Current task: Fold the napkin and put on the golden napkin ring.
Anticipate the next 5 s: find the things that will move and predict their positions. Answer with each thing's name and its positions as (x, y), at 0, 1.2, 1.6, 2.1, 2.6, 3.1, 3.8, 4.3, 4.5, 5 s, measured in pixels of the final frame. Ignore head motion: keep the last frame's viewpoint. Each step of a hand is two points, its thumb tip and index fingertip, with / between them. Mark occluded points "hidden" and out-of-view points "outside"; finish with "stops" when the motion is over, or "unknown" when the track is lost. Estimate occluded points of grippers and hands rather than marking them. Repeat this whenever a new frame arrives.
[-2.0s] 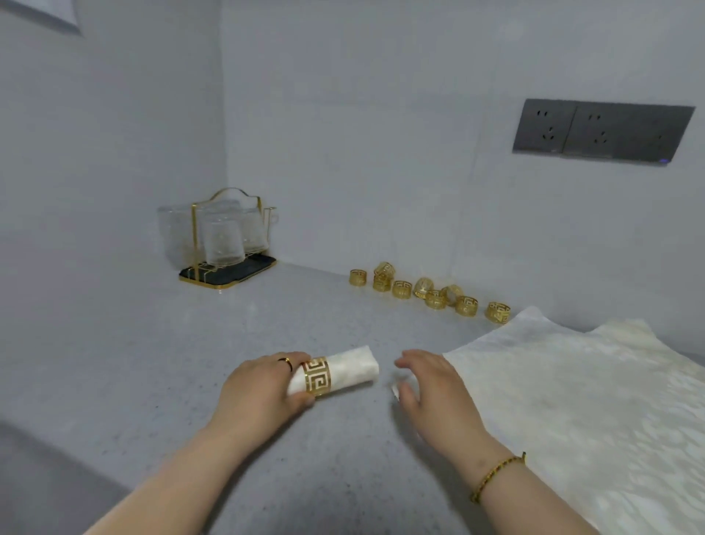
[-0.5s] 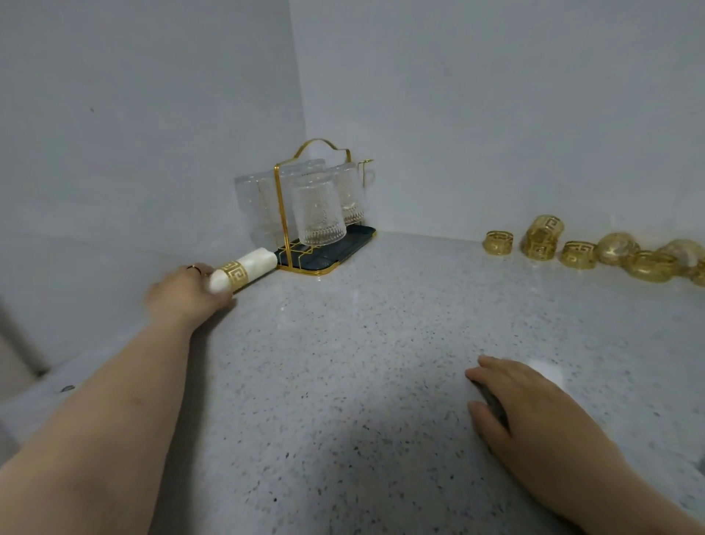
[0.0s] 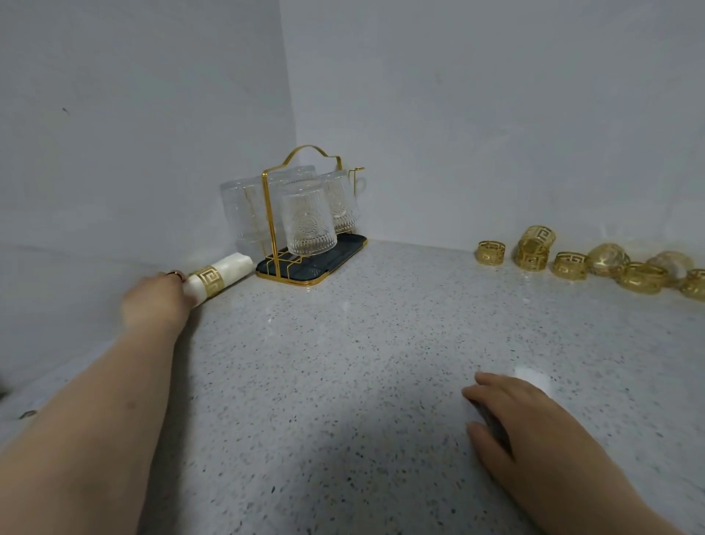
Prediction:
rolled white napkin in golden ring: (208, 280) (278, 329) (278, 329) (278, 329) (278, 329) (278, 329) (278, 329) hidden hidden hidden
left hand: (188, 292)/(178, 285) (531, 445)/(512, 393) (565, 495)/(548, 455) outside outside outside (628, 529)/outside (598, 409)/(582, 418) (618, 412)/(571, 365) unknown
right hand: (463, 410)/(437, 368) (515, 437)/(499, 383) outside outside outside unknown

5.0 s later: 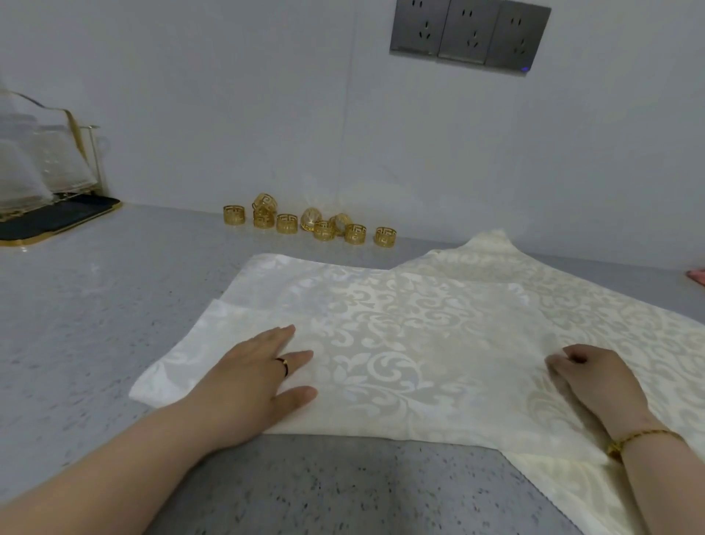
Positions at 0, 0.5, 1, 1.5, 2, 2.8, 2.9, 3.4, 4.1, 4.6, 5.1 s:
white patterned cloth napkin: (380, 353) (373, 343) (376, 345) (370, 347) (365, 356) (369, 344) (366, 346) (373, 355) (384, 361) (389, 373) (376, 374)
left hand: (302, 397)/(318, 328) (336, 380)/(311, 328) (278, 350)/(257, 312) (276, 352)/(254, 311) (263, 353)/(262, 300) (265, 334)/(233, 250) (259, 369)/(259, 274) (221, 398)/(254, 365) (206, 355)/(238, 339) (230, 404)/(244, 376) (312, 322)/(328, 284)
right hand: (548, 356)/(551, 374) (517, 333)/(536, 314) (419, 385)/(437, 342) (455, 327)/(460, 317) (416, 270)/(412, 260) (430, 310)/(431, 314) (434, 351)/(431, 352) (484, 450)/(468, 412) (632, 439)/(583, 418) (319, 346)/(331, 334) (313, 355)/(331, 319)

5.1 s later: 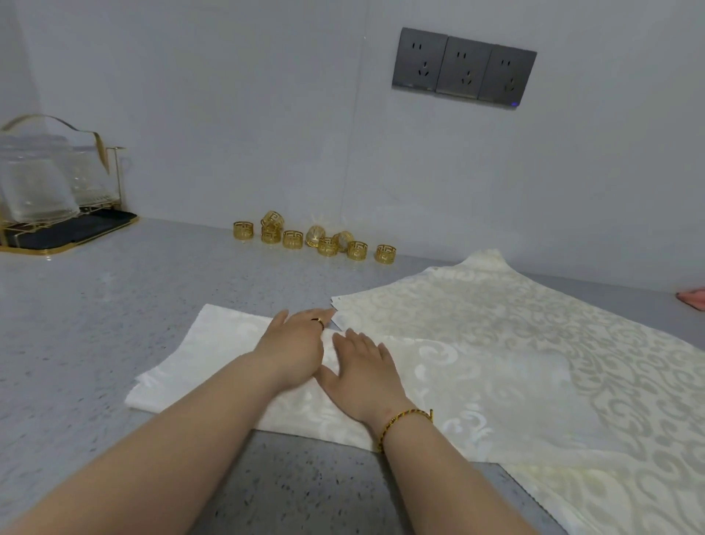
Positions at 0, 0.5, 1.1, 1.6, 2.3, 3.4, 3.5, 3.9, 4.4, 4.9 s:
white patterned cloth napkin: (374, 386) (373, 387) (374, 390) (374, 394) (376, 390) (333, 415) (311, 411) (283, 432) (402, 400) (425, 409)
left hand: (315, 330)/(331, 296) (229, 332)/(222, 307) (234, 444)/(266, 357) (234, 449)/(265, 357) (235, 322)/(226, 304) (52, 383)/(41, 397) (17, 364)/(23, 372) (250, 286)/(241, 302) (358, 442)/(351, 395) (327, 453)/(333, 378)
right hand: (315, 361)/(333, 329) (408, 355)/(435, 336) (324, 423)/(318, 394) (334, 433)/(328, 446) (324, 450)/(321, 456) (232, 453)/(227, 417) (197, 461)/(196, 419) (292, 304)/(271, 321) (433, 343)/(456, 364) (499, 396)/(550, 405)

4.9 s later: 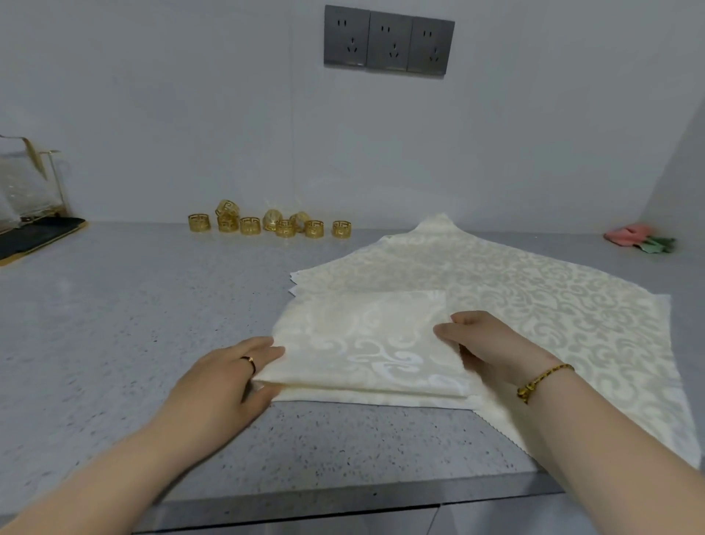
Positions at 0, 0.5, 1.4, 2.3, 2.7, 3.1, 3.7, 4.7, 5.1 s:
white patterned cloth napkin: (369, 347) (374, 350) (371, 349) (234, 372) (239, 375) (240, 372) (229, 372) (227, 406) (232, 394)
left hand: (282, 390)/(289, 336) (292, 373)/(292, 381) (361, 377)/(390, 342) (197, 337)/(211, 321) (205, 349)/(216, 316) (193, 363)/(217, 319) (199, 377)/(217, 338) (145, 515)/(172, 483) (158, 442)/(140, 489)
right hand: (435, 330)/(471, 328) (436, 336)/(459, 335) (438, 334)/(432, 301) (323, 306)/(318, 305) (271, 282)/(291, 276) (271, 300)/(288, 269) (223, 364)/(232, 350) (265, 502)/(278, 460) (308, 422)/(330, 452)

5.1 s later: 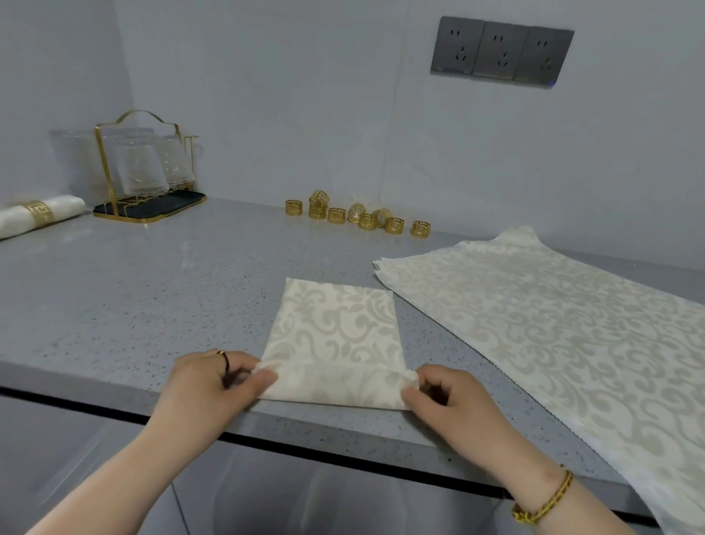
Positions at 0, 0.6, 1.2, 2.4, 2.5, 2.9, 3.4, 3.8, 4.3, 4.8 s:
white patterned cloth napkin: (336, 345) (338, 344) (343, 332) (347, 310) (349, 310) (350, 311) (348, 316) (343, 310) (340, 305) (340, 311)
left hand: (274, 371)/(265, 400) (288, 367)/(287, 374) (294, 389)/(313, 354) (319, 312)/(303, 316) (320, 316)/(305, 327) (302, 336)/(319, 315) (308, 311)/(310, 304) (297, 293)/(296, 290) (318, 333)/(319, 299) (314, 312)/(329, 305)
right hand: (394, 383)/(415, 411) (400, 367)/(390, 347) (404, 380)/(385, 369) (398, 323)/(399, 303) (403, 325)/(395, 317) (395, 343)/(389, 321) (401, 318)/(400, 316) (385, 302)/(397, 297) (385, 327)/(389, 307) (392, 316)/(380, 305)

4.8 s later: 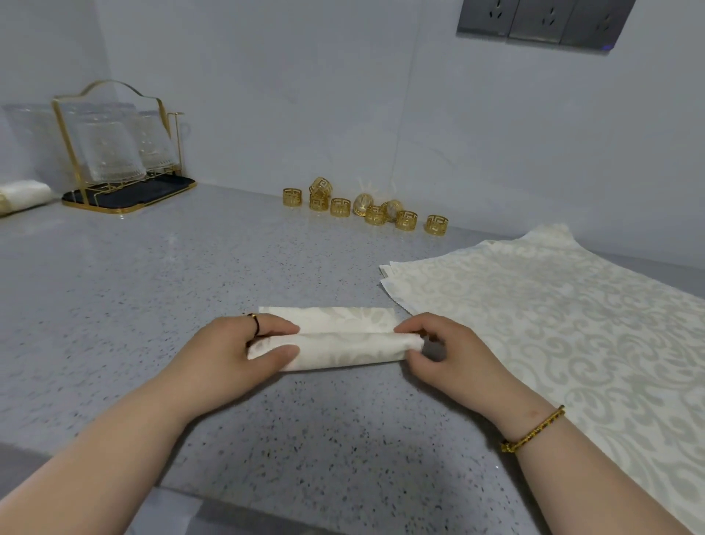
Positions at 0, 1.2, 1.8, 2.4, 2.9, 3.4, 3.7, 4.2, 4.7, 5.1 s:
white patterned cloth napkin: (334, 344) (342, 355) (343, 356) (343, 360) (355, 359) (332, 355) (329, 356) (315, 310) (311, 310) (308, 295)
left hand: (294, 355)/(319, 335) (306, 377)/(307, 355) (310, 335)/(304, 336) (340, 351)/(336, 355) (383, 363)/(345, 356) (406, 369)/(391, 340) (402, 364)/(400, 333) (372, 303)/(368, 291) (382, 306)/(378, 288) (368, 282)/(364, 281)
right hand: (401, 347)/(386, 333) (374, 364)/(369, 334) (376, 333)/(389, 341) (376, 357)/(371, 349) (379, 351)/(387, 353) (383, 354)/(394, 349) (408, 323)/(415, 325) (393, 313)/(380, 298) (364, 306)/(361, 302) (428, 245)/(426, 240)

